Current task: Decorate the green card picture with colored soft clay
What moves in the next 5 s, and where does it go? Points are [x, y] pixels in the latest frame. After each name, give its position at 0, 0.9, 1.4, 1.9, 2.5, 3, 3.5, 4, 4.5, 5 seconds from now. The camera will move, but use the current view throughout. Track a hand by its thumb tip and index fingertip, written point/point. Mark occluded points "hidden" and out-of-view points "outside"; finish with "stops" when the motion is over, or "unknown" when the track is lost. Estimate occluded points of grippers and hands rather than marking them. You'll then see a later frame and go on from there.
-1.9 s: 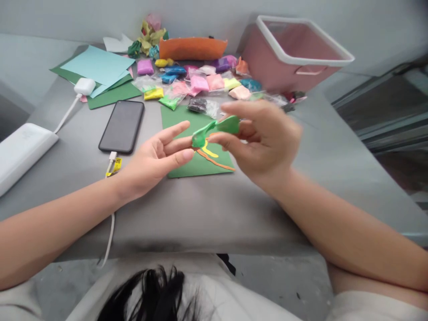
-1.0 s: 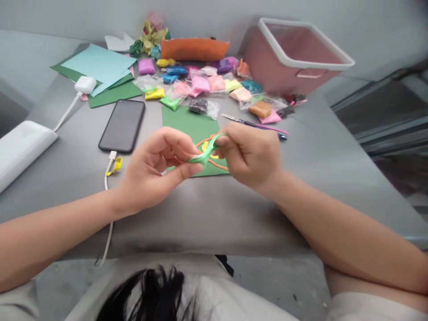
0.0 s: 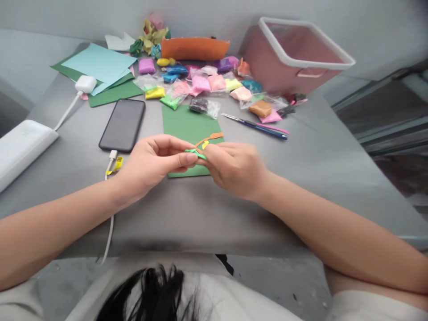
green clay lump: [195, 154] [196, 158] [205, 130] [195, 155] [199, 148] [192, 153] [194, 158] [186, 150] [181, 148] [176, 136]
green card with clay picture: [193, 136] [193, 136] [193, 136] [193, 136] [193, 136] [193, 136] [193, 136] [193, 136] [193, 136] [188, 155]
left hand: [203, 159]/[194, 151] [202, 159]/[194, 141] [184, 132]/[186, 131] [204, 162]/[189, 150] [194, 141]/[202, 137] [200, 158]/[193, 158] [197, 148]/[204, 156] [197, 154]/[195, 146] [184, 130]/[188, 136] [187, 139]/[180, 127]
right hand: [201, 156]/[215, 171] [195, 167]/[195, 162] [201, 154]/[206, 132] [200, 159]/[189, 154] [201, 168]/[181, 150] [205, 155]/[197, 156] [197, 162]/[186, 142] [207, 151]/[192, 140] [212, 127]/[209, 126] [190, 173]/[178, 144]

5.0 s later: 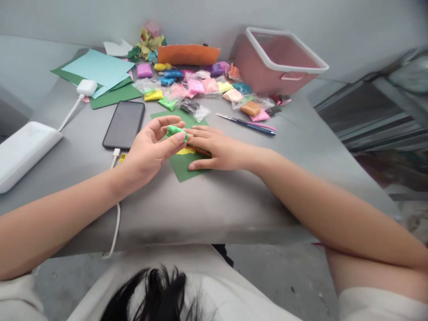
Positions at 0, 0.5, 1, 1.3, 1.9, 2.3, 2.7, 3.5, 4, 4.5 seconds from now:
green clay lump: [177, 133] [193, 144] [188, 134] [179, 142] [176, 146] [163, 135] [178, 137] [166, 140] stops
green card with clay picture: [187, 152] [190, 133] stops
left hand: [186, 135]/[180, 125] [197, 135]/[193, 138] [205, 138]/[193, 132] [200, 153]/[187, 143] [198, 147]/[181, 144] [183, 132]/[177, 136] [180, 132]/[182, 138] [187, 137]/[178, 142] stops
right hand: [189, 169]/[177, 143] [194, 148]/[194, 135] [200, 142]/[193, 139] [191, 152]/[195, 150] [194, 149]/[191, 153] [228, 112]/[224, 128] [209, 137]/[207, 140] [204, 148]/[204, 145] [203, 149]/[204, 147] [201, 156]/[199, 153]

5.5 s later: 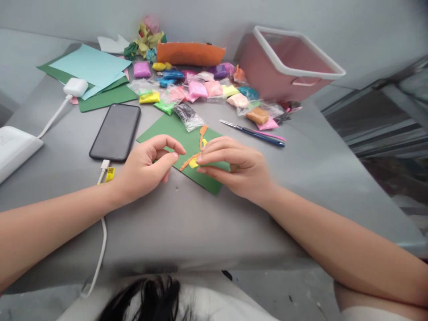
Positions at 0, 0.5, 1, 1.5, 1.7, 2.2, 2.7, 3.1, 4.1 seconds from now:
small green clay piece: hidden hidden hidden [193, 167] [190, 168] [184, 171] [184, 169] [184, 168] hidden
left hand: [176, 156]/[181, 156] [191, 162]/[187, 153] [198, 178]/[192, 155] [184, 149]/[177, 148] [177, 157]/[177, 156] [174, 159]/[178, 160] [183, 170]/[180, 161] [187, 178]/[181, 164] [184, 174]/[183, 168]
right hand: [198, 171]/[198, 171] [198, 175]/[199, 175] [193, 178]/[191, 175] [196, 170]/[192, 170] [191, 169]/[188, 168] [188, 170]/[184, 168] [191, 170]/[187, 168] [190, 166]/[187, 168] [204, 170]/[190, 169]

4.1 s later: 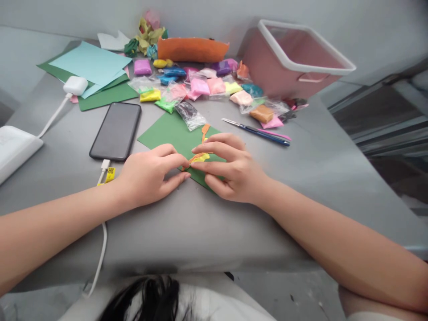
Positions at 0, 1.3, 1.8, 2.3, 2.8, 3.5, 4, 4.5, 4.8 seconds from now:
green card with clay picture: [189, 145] [189, 145] [189, 145] [189, 145] [189, 145] [189, 145] [191, 164] [197, 167] [197, 166]
left hand: [185, 174]/[185, 168] [185, 176]/[182, 160] [187, 177]/[181, 162] [187, 178]/[181, 163] [186, 178]/[180, 161] [189, 188]/[182, 163] [168, 160]/[158, 128] [166, 145]/[161, 129] [169, 143]/[153, 132]
right hand: [206, 170]/[192, 169] [205, 173]/[188, 169] [208, 177]/[191, 175] [207, 178]/[186, 171] [206, 179]/[189, 174] [210, 172]/[207, 156] [223, 206]/[204, 150] [212, 145]/[204, 140] [264, 124]/[254, 128]

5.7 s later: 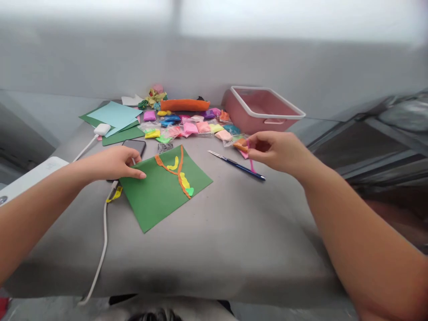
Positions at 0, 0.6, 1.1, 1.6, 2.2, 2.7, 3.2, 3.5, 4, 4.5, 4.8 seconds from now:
green card with clay picture: [178, 186] [164, 180] [159, 182] [153, 180] stops
pink sculpting tool: [251, 162] [205, 187] [217, 173] [241, 155] [241, 163] stops
dark blue craft knife: [239, 166] [239, 166] [239, 166] [239, 166] [207, 177] [194, 188] [188, 188] [187, 187] [187, 188] [197, 189] [198, 189]
right hand: [245, 153]/[248, 153] [206, 186]/[210, 187] [220, 171]/[213, 175] [235, 158]/[232, 153] [210, 180]/[204, 177] [203, 194]/[193, 186] [204, 197]/[188, 190] [203, 197]/[188, 192] [204, 197]/[188, 190] [205, 197]/[190, 187] [206, 196]/[190, 187]

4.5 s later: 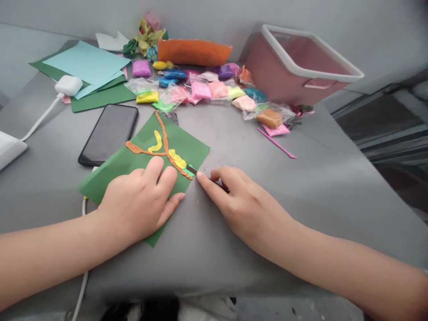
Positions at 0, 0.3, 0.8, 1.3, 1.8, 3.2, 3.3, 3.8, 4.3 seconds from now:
dark blue craft knife: [215, 182] [216, 182] [218, 181] [218, 179] [220, 179] [273, 161] stops
right hand: [221, 190]/[200, 175] [224, 188]/[199, 175] [224, 186]/[202, 172] [224, 184]/[203, 171] [226, 183]/[205, 171] [215, 170]/[204, 153] [206, 178]/[196, 158] [206, 180]/[197, 168] [206, 191]/[195, 179]

